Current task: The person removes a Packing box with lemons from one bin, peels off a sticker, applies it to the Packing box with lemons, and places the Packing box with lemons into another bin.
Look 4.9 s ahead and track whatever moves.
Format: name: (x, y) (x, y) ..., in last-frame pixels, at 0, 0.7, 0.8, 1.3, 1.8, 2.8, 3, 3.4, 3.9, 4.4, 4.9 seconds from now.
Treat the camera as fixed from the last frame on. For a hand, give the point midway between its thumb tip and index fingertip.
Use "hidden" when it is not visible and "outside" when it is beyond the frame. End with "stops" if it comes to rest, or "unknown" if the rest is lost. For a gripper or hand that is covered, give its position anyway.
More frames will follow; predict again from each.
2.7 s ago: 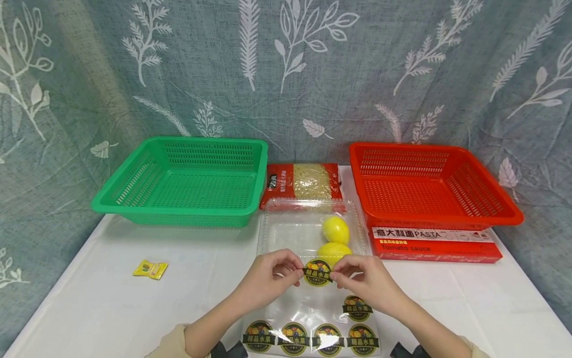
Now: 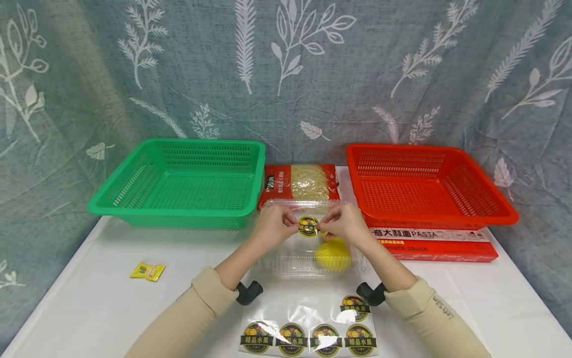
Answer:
left hand: (286, 225) (286, 227) (286, 227) (285, 227) (285, 222) (289, 229) (286, 232) (283, 235) (276, 233) (271, 235) (266, 234)
right hand: (308, 225) (308, 226) (308, 226) (308, 226) (306, 224) (310, 231) (310, 233) (312, 235) (318, 233) (324, 234) (334, 233)

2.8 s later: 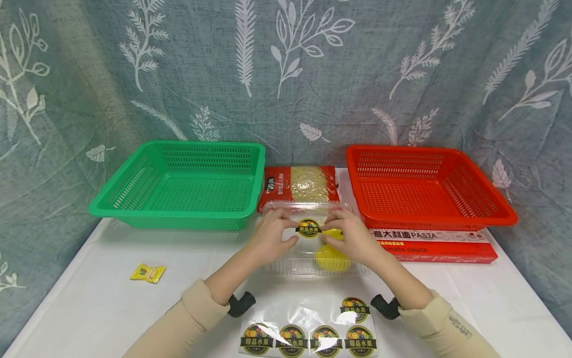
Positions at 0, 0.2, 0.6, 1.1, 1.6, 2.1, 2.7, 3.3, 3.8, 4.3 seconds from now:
left hand: (288, 231) (286, 234) (283, 236) (276, 234) (271, 236) (266, 236) (260, 230) stops
right hand: (309, 232) (310, 234) (311, 237) (317, 235) (324, 236) (333, 235) (353, 235) (373, 228) (394, 227) (408, 225)

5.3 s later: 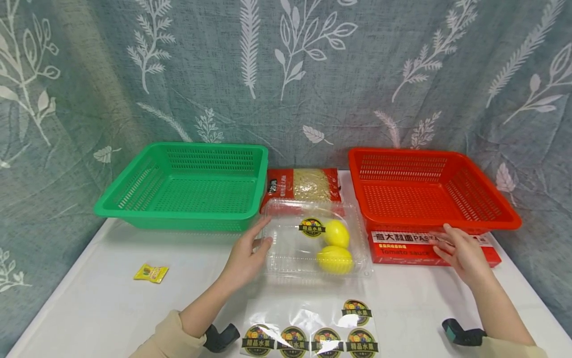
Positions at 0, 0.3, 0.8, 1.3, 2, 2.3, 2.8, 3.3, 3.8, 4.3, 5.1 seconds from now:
round black and gold fruit sticker: (312, 228) (314, 225) (312, 223) (310, 225) (313, 212) (314, 202) (324, 183) (339, 173) (353, 165) (361, 164) (376, 165)
clear plastic box with lemons: (313, 241) (315, 238) (314, 236) (311, 238) (315, 226) (317, 216) (327, 196) (341, 186) (355, 179) (363, 178) (378, 179)
left hand: (260, 226) (261, 224) (258, 220) (254, 220) (255, 208) (258, 199) (268, 181) (284, 170) (299, 163) (308, 163) (324, 163)

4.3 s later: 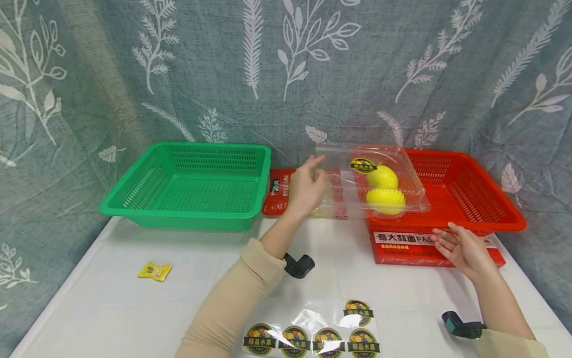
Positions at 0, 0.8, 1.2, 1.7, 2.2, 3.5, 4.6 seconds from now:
round black and gold fruit sticker: (364, 166) (378, 167) (385, 167) (398, 168) (405, 166) (410, 166) (411, 175)
clear plastic box with lemons: (366, 180) (380, 181) (387, 181) (399, 182) (407, 180) (413, 177) (409, 184)
left hand: (310, 164) (327, 164) (334, 164) (347, 165) (356, 164) (368, 168) (374, 174)
right hand: (432, 219) (431, 222) (429, 222) (429, 222) (429, 221) (427, 206) (426, 207)

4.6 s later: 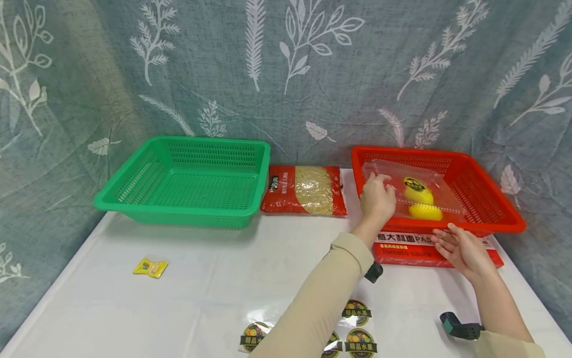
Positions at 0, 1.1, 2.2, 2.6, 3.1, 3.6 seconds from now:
left hand: (375, 181) (381, 191) (379, 196) (377, 197) (376, 203) (374, 204)

